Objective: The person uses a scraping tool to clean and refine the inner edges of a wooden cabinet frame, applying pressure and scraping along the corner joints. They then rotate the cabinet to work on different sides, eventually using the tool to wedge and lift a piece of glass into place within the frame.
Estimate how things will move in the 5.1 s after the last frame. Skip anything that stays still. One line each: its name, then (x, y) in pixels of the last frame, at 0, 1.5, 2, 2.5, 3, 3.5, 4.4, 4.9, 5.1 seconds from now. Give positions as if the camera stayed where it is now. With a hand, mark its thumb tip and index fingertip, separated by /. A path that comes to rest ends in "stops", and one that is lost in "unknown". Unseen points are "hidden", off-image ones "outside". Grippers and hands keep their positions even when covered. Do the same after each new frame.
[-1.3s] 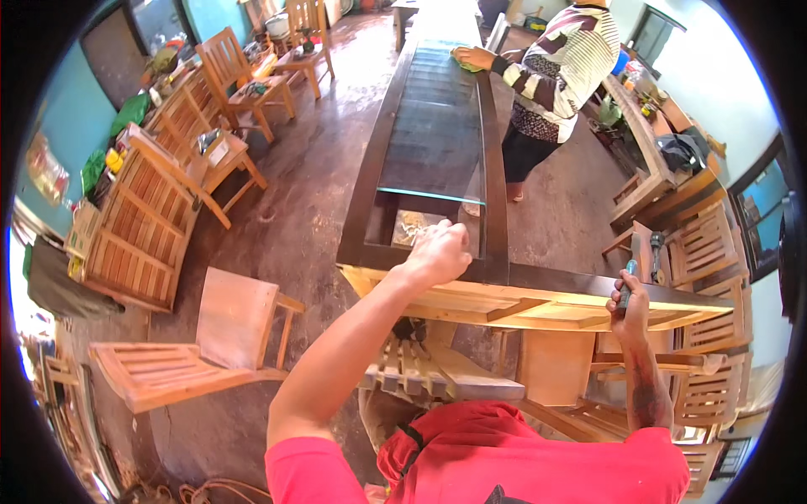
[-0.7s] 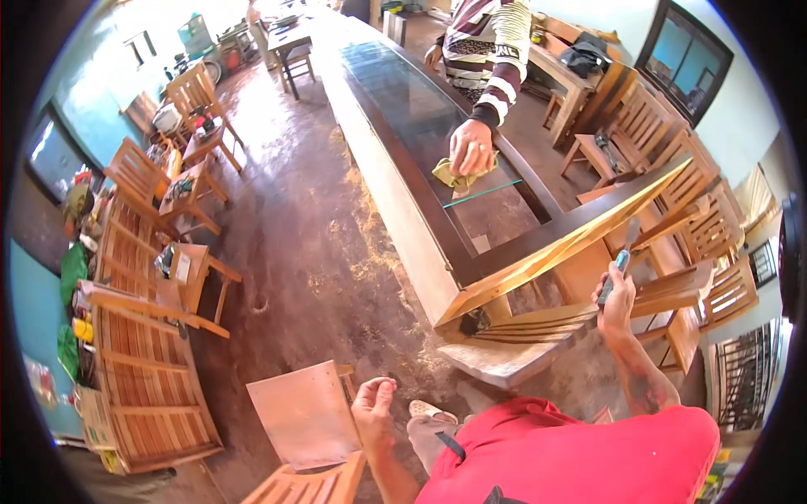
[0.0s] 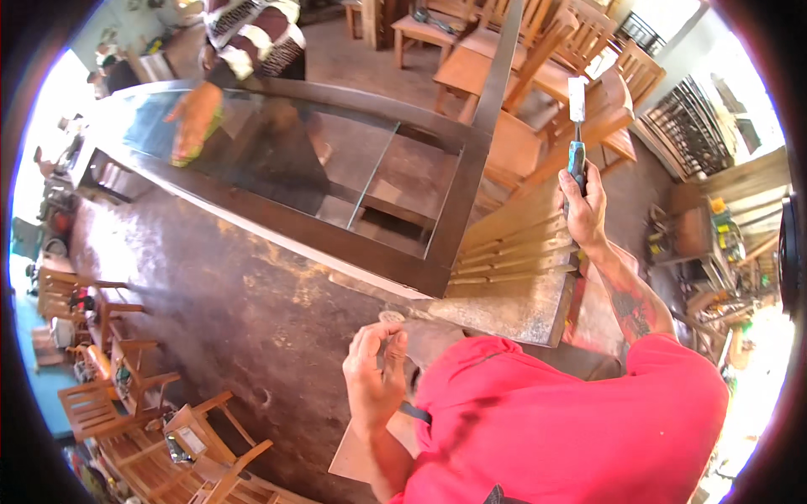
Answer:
scraper with blue and gray handle: (576, 151) (586, 167) (434, 241) (426, 239) (422, 234) (425, 234) (431, 218) (420, 229) (423, 227)
left hand: (403, 337)/(397, 330) (283, 218)/(283, 212) (447, 206)/(446, 221) (452, 209)/(451, 213) (453, 204)/(464, 208) (456, 205)/(466, 209) (458, 191)/(468, 194) stops
right hand: (565, 173)/(567, 168) (571, 182)/(580, 177) (415, 244)/(435, 246) (392, 251)/(428, 247) (390, 240)/(426, 236) (393, 243)/(426, 232) (410, 221)/(433, 231) (401, 225)/(424, 243) (406, 225)/(428, 242)

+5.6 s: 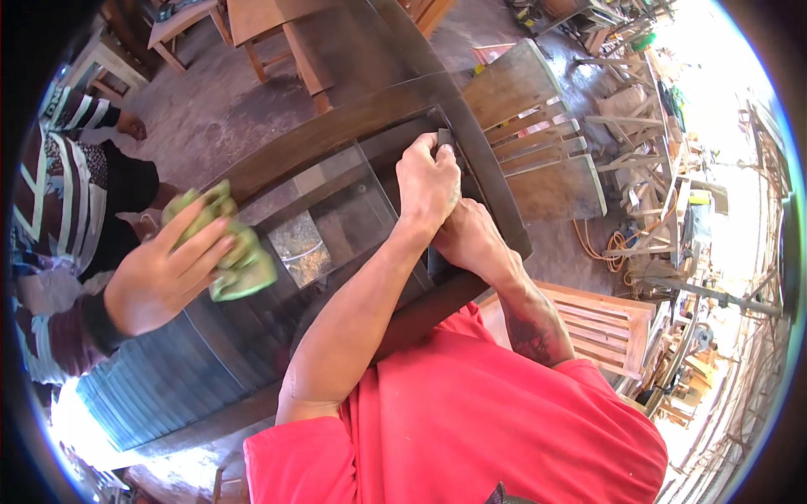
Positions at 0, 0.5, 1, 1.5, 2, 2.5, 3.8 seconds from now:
scraper with blue and gray handle: (443, 205) (443, 204) (444, 202) (443, 198) (441, 184) (444, 185) (435, 184)
left hand: (445, 148)/(447, 145) (445, 146)/(445, 137) (447, 144)/(449, 136) (443, 135)/(443, 131) (440, 121)/(442, 118) (441, 123)/(437, 117) (433, 119)/(428, 109)
right hand: (428, 224)/(433, 205) (434, 215)/(431, 211) (433, 209)/(445, 193) (433, 208)/(431, 202) (429, 182)/(442, 171) (431, 197)/(445, 181) (425, 192)/(447, 179)

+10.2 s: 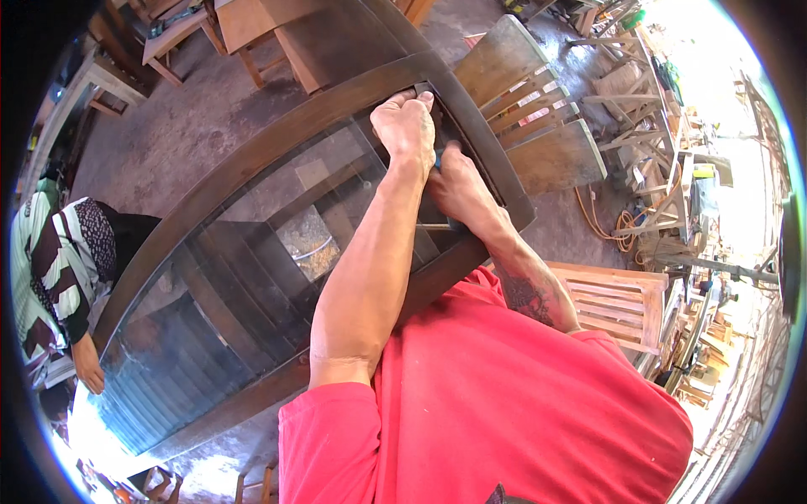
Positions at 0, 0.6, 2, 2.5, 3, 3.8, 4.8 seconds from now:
left hand: (429, 92)/(431, 90) (424, 93)/(424, 92) (427, 91)/(425, 90) (434, 99)/(430, 94) (429, 97)/(430, 92) (426, 97)/(432, 104) (439, 105)/(441, 105)
right hand: (435, 171)/(448, 160) (426, 165)/(444, 164) (431, 170)/(446, 160) (431, 177)/(447, 168) (423, 171)/(444, 165) (422, 161)/(414, 157) (422, 176)/(445, 176)

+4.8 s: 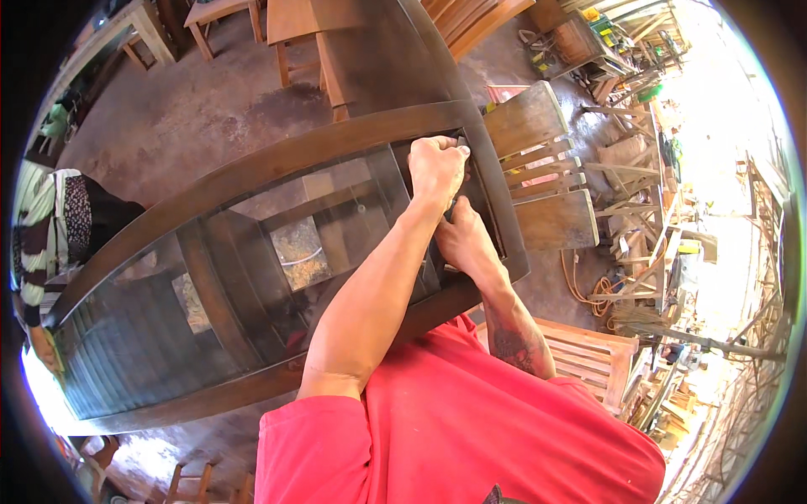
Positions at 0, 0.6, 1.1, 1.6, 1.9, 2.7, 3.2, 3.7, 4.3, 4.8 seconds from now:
scraper with blue and gray handle: (451, 208) (450, 200) (446, 202) (451, 196) (452, 194) (453, 197) (462, 199) (465, 200) (457, 195) (451, 191)
right hand: (433, 211)/(452, 215) (419, 197)/(440, 202) (423, 209)/(441, 208) (422, 201)/(447, 202) (426, 194)/(446, 198) (412, 210)/(427, 180) (429, 208)/(440, 189) (435, 208)/(450, 189) (433, 214)/(440, 194) (433, 198)/(454, 198)

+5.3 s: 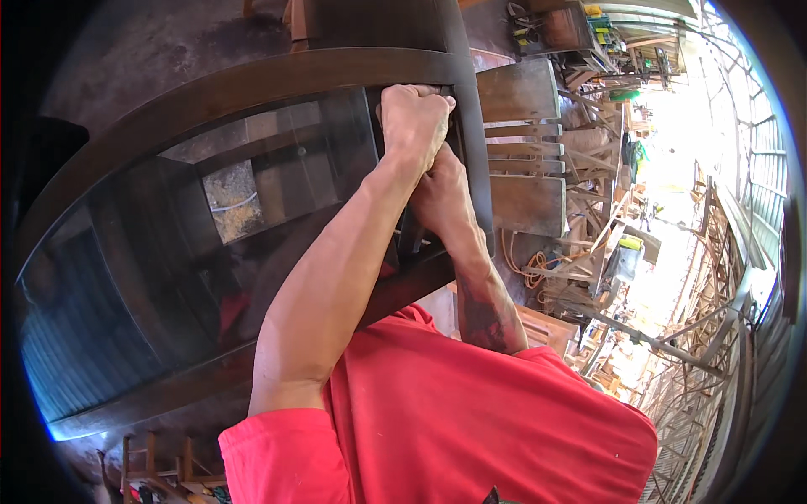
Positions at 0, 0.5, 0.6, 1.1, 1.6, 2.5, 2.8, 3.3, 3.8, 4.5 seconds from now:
scraper with blue and gray handle: (429, 164) (430, 171) (429, 170) (439, 166) (425, 161) (392, 161) (390, 131) (392, 98) (402, 122) (429, 144)
left hand: (448, 103)/(447, 100) (452, 104)/(453, 100) (452, 106)/(452, 102) (456, 100)/(455, 106) (439, 90)/(434, 89) (450, 106)/(452, 99) (441, 79)/(444, 83) (441, 72)/(449, 66) (437, 84)/(439, 74) (440, 56)/(449, 66)
right hand: (403, 155)/(421, 160) (400, 162)/(420, 156) (396, 164)/(414, 150) (411, 153)/(425, 156) (399, 145)/(408, 141) (401, 184)/(419, 194) (429, 248)/(433, 245) (431, 271)/(430, 268) (434, 254)/(434, 254) (435, 244)/(437, 234)

